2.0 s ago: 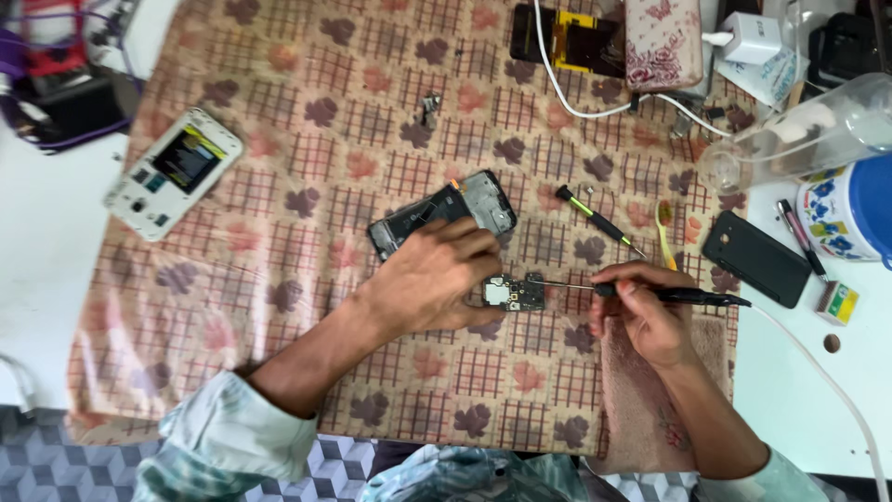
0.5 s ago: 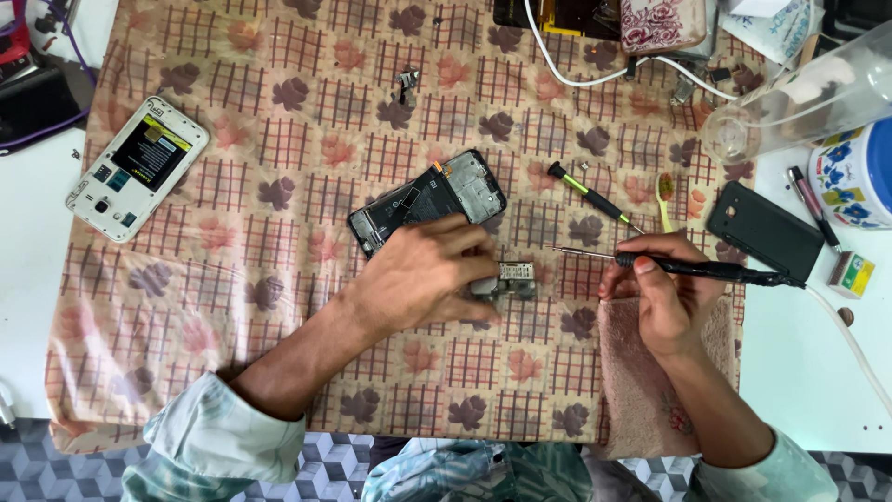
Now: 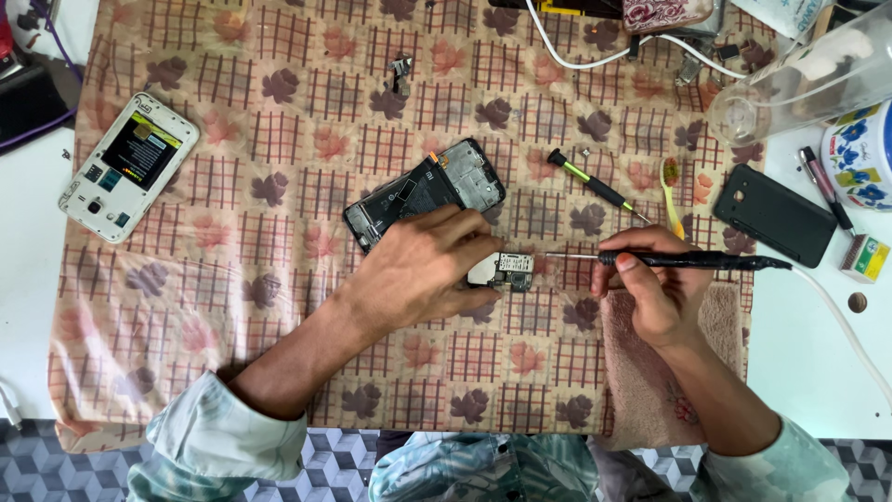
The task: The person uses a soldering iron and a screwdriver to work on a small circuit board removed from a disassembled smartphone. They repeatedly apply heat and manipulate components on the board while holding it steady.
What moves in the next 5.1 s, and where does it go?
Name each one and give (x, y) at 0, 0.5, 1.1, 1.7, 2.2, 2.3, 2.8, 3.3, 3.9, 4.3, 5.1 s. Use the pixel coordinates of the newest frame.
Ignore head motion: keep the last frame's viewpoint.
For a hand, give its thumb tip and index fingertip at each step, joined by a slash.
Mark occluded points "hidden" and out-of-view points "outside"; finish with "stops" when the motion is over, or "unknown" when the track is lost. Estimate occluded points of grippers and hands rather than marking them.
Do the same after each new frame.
small phone circuit board: (502, 272) (501, 259) (502, 257) (505, 262) (513, 263) (515, 264) (523, 265) (497, 261) stops
black soldering iron: (669, 259) (682, 252) (669, 248) (674, 261) (637, 299) (635, 300) (648, 310) (659, 259) (658, 259) (658, 263) (651, 271)
left hand: (490, 300)/(491, 247) (487, 260)/(483, 255) (492, 266)/(483, 242) (510, 281)/(508, 245) (535, 314)/(532, 289) (530, 308)/(530, 293) (542, 282)/(542, 237) (481, 290)/(465, 249) (483, 294)/(476, 252) stops
right hand: (627, 259)/(610, 246) (647, 249)/(628, 242) (649, 258)/(625, 240) (659, 260)/(670, 258) (600, 313)/(594, 293) (594, 315)/(588, 292) (601, 299)/(594, 276) (639, 255)/(623, 239) (632, 258)/(619, 245) (632, 256)/(624, 235) (612, 264)/(608, 246)

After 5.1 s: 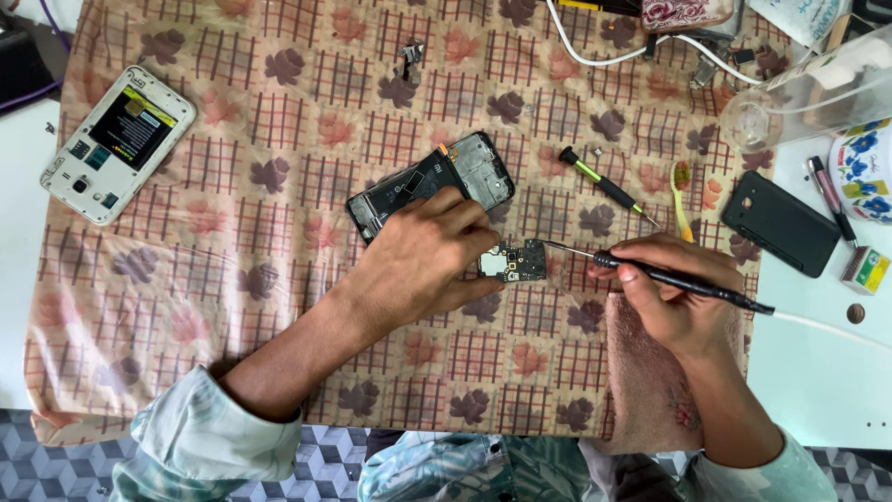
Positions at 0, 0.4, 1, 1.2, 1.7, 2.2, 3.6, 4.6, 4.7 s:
right hand: (624, 267)/(620, 248) (631, 264)/(618, 248) (640, 274)/(620, 248) (648, 281)/(617, 256) (628, 277)/(615, 254) (632, 294)/(620, 260) (638, 293)/(621, 258) (652, 248)/(626, 236) (636, 258)/(617, 245)

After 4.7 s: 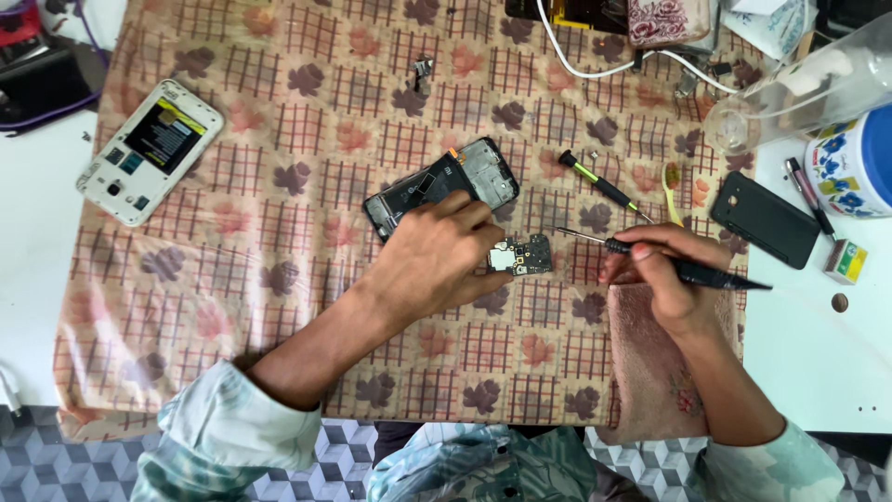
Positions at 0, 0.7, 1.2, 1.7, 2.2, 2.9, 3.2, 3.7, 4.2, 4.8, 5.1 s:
small phone circuit board: (520, 255) (518, 258) (518, 258) (518, 258) (518, 258) (526, 251) (516, 247) (514, 235) (505, 243) (517, 231) (518, 231)
black soldering iron: (669, 261) (701, 229) (720, 226) (675, 247) (678, 248) (649, 255) (640, 250) (656, 252) stops
green and black screwdriver: (606, 187) (598, 200) (462, 193) (464, 241) (481, 187) (475, 211) (470, 209) (450, 190) (461, 268) (450, 243) (456, 215)
left hand: (502, 283)/(489, 244) (551, 184)/(583, 152) (449, 106)/(465, 129) (496, 249)/(475, 261) (487, 195)/(495, 175) (487, 248)/(492, 231) (495, 232)/(482, 228) (492, 211)/(502, 220) (490, 272)/(471, 236) (495, 214)/(495, 211) (455, 182)/(487, 220)
right hand: (637, 243)/(619, 232) (672, 192)/(672, 183) (696, 192)/(672, 185) (644, 231)/(623, 227) (643, 236)/(623, 232) (601, 253)/(590, 243) (594, 251)/(585, 240) (615, 247)/(603, 238) (615, 247)/(605, 238) (621, 237)/(616, 224) (614, 244)/(613, 219)

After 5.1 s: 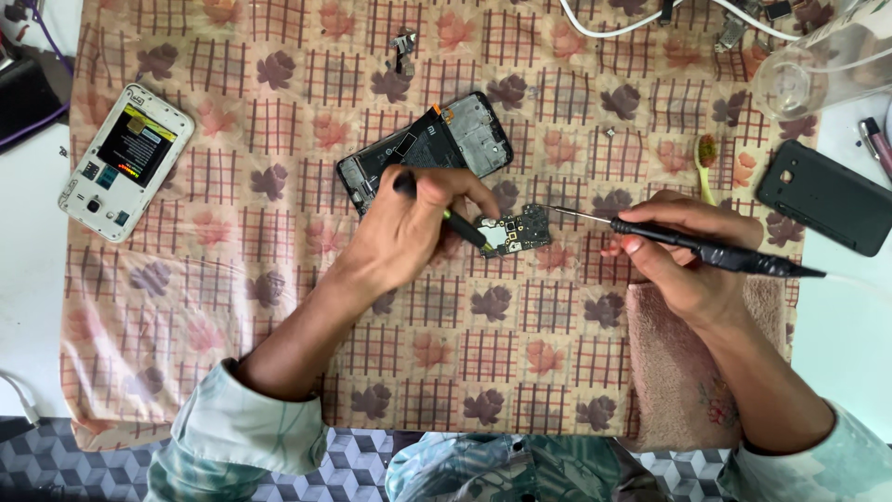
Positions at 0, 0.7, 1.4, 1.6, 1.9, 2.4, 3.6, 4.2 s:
black soldering iron: (686, 243) (715, 227) (700, 242) (695, 238) stops
left hand: (436, 185)/(488, 217) (483, 200)/(508, 216) (501, 236)/(503, 234) (498, 235)/(499, 233) stops
right hand: (632, 238)/(631, 210) (660, 223)/(654, 207) (640, 229)/(637, 203) stops

